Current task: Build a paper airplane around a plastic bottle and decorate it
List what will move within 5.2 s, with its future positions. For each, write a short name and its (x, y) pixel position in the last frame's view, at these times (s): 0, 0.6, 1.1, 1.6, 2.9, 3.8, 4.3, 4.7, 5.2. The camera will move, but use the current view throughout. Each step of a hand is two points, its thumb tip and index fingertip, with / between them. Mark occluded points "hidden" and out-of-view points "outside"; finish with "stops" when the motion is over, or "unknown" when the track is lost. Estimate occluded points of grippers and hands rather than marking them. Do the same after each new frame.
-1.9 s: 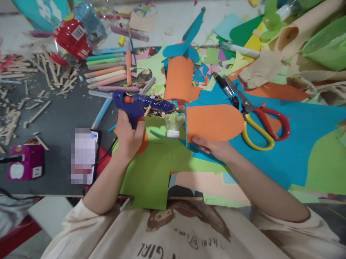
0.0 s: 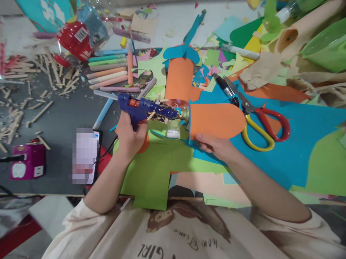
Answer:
blue hot glue gun: (140, 109) (61, 105) (56, 114) stops
orange paper wing with blue edge: (216, 121) (222, 115) (223, 114) (226, 112) (228, 115) (220, 107) stops
plastic bottle airplane body with orange wrap and blue tail: (178, 87) (178, 87) (178, 87) (178, 87) (176, 118) stops
light green paper sheet: (151, 167) (151, 167) (151, 167) (153, 164) (139, 153) stops
left hand: (143, 122)/(136, 112) (88, 127)/(62, 118) (74, 122)/(50, 110) (153, 174)/(157, 154) (182, 142)/(174, 110) (181, 144)/(169, 108) stops
right hand: (193, 133)/(201, 146) (201, 126)/(211, 142) (201, 125)/(212, 141) (206, 122)/(215, 135) (201, 123)/(198, 119) (195, 120)/(197, 124) (195, 121)/(196, 126) stops

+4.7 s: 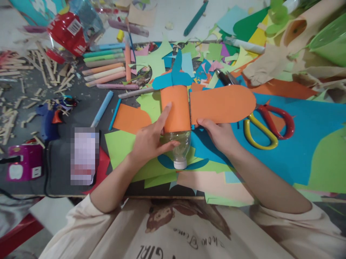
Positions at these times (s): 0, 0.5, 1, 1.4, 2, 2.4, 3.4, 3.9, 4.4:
right hand: (196, 119)/(197, 126) (195, 119)/(196, 126) (193, 131)/(191, 113) (190, 132)/(189, 119) (191, 132)/(191, 114) (190, 131)/(192, 114) (190, 130)/(190, 115) (190, 130)/(187, 114) (190, 130)/(187, 115)

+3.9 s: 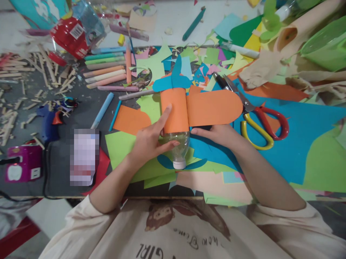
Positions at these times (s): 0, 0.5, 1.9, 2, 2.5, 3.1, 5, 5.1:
blue hot glue gun: (50, 116) (50, 116) (50, 116) (50, 116) (50, 116) (50, 116) (36, 92) (42, 82)
orange paper wing with blue edge: (215, 108) (214, 108) (216, 107) (216, 104) (217, 100) (211, 103) (198, 98) (198, 98)
orange paper wing with blue edge: (131, 119) (131, 119) (131, 119) (131, 119) (134, 122) (127, 104) (227, 113) (224, 113)
plastic bottle airplane body with orange wrap and blue tail: (175, 116) (175, 116) (176, 111) (176, 109) (177, 107) (178, 102) stops
left hand: (181, 143)/(171, 106) (181, 144)/(170, 107) (176, 137)/(163, 104) (173, 134)/(165, 106) (126, 108)/(121, 105) (115, 98)/(107, 82) (60, 112)/(47, 107) (74, 107)/(55, 92)
right hand: (189, 131)/(186, 116) (189, 131)/(186, 117) (186, 130)/(185, 116) (187, 126)/(186, 114) (200, 114)/(195, 111) (228, 117)/(216, 122) (205, 116)/(206, 140) (204, 116)/(205, 140)

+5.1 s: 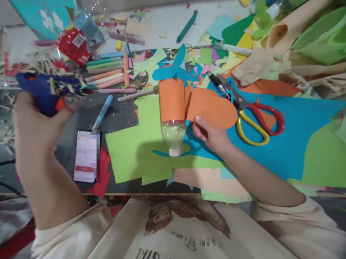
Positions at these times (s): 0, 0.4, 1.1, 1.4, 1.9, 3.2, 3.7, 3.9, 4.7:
blue hot glue gun: (48, 88) (131, 102) (136, 113) (138, 114) (145, 117) (142, 115) (140, 114) (139, 114) (133, 110)
orange paper wing with blue edge: (212, 109) (214, 109) (211, 101) (206, 103) (206, 102) (204, 105) (203, 107) (202, 108) (202, 110)
left hand: (76, 109)/(59, 96) (143, 118)/(126, 98) (148, 122)/(134, 112) (148, 125)/(139, 113) (147, 128)/(144, 115) (145, 124)/(142, 114) (143, 123)/(138, 116) (142, 123)/(138, 117) (138, 120)/(131, 116)
right hand: (196, 114)/(200, 137) (197, 123)/(201, 126) (196, 113)/(200, 115) (194, 113)/(198, 114) (194, 112)/(196, 114) (191, 116)/(198, 126) (190, 117)/(198, 128) (189, 118)/(198, 128) (187, 121)/(200, 133)

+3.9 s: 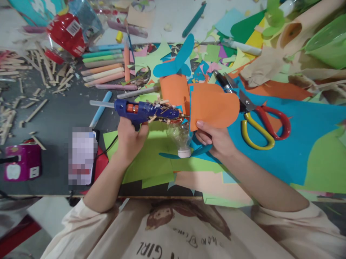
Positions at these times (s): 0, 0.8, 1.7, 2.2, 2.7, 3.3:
blue hot glue gun: (139, 112) (133, 109) (126, 105) (124, 103) (117, 102) (129, 106)
left hand: (143, 123)/(138, 116) (138, 119)/(131, 114) (135, 117)/(129, 108) (133, 115)/(130, 110) (137, 115)/(124, 103) (139, 120)/(130, 110)
right hand: (196, 120)/(204, 131) (194, 123)/(206, 136) (193, 126)/(204, 136) (193, 127)/(206, 138) (194, 127)/(205, 137) (194, 127)/(203, 134)

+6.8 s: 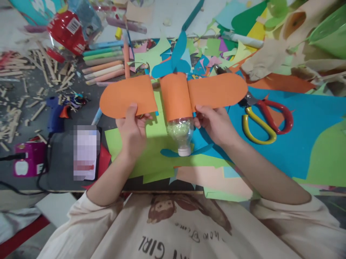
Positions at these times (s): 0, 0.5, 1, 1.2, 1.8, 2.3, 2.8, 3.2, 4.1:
orange paper wing with blue edge: (218, 91) (223, 97) stops
orange paper wing with blue edge: (129, 98) (136, 102) (137, 104) (137, 104) (140, 104) stops
left hand: (136, 101)/(131, 108) (149, 113)/(147, 115) (150, 114)/(150, 115) (149, 114)/(150, 116) (150, 114)/(150, 113) (151, 114)/(150, 116) (152, 114)/(151, 115) (154, 113)/(152, 113) (158, 115)/(158, 118)
right hand: (192, 105)/(197, 113) (197, 111)/(197, 116) (197, 111)/(197, 117) (198, 110)/(196, 116) (198, 110)/(195, 117) (198, 110)/(195, 118) (197, 110)/(194, 119) (198, 110)/(194, 119) (196, 110)/(193, 122)

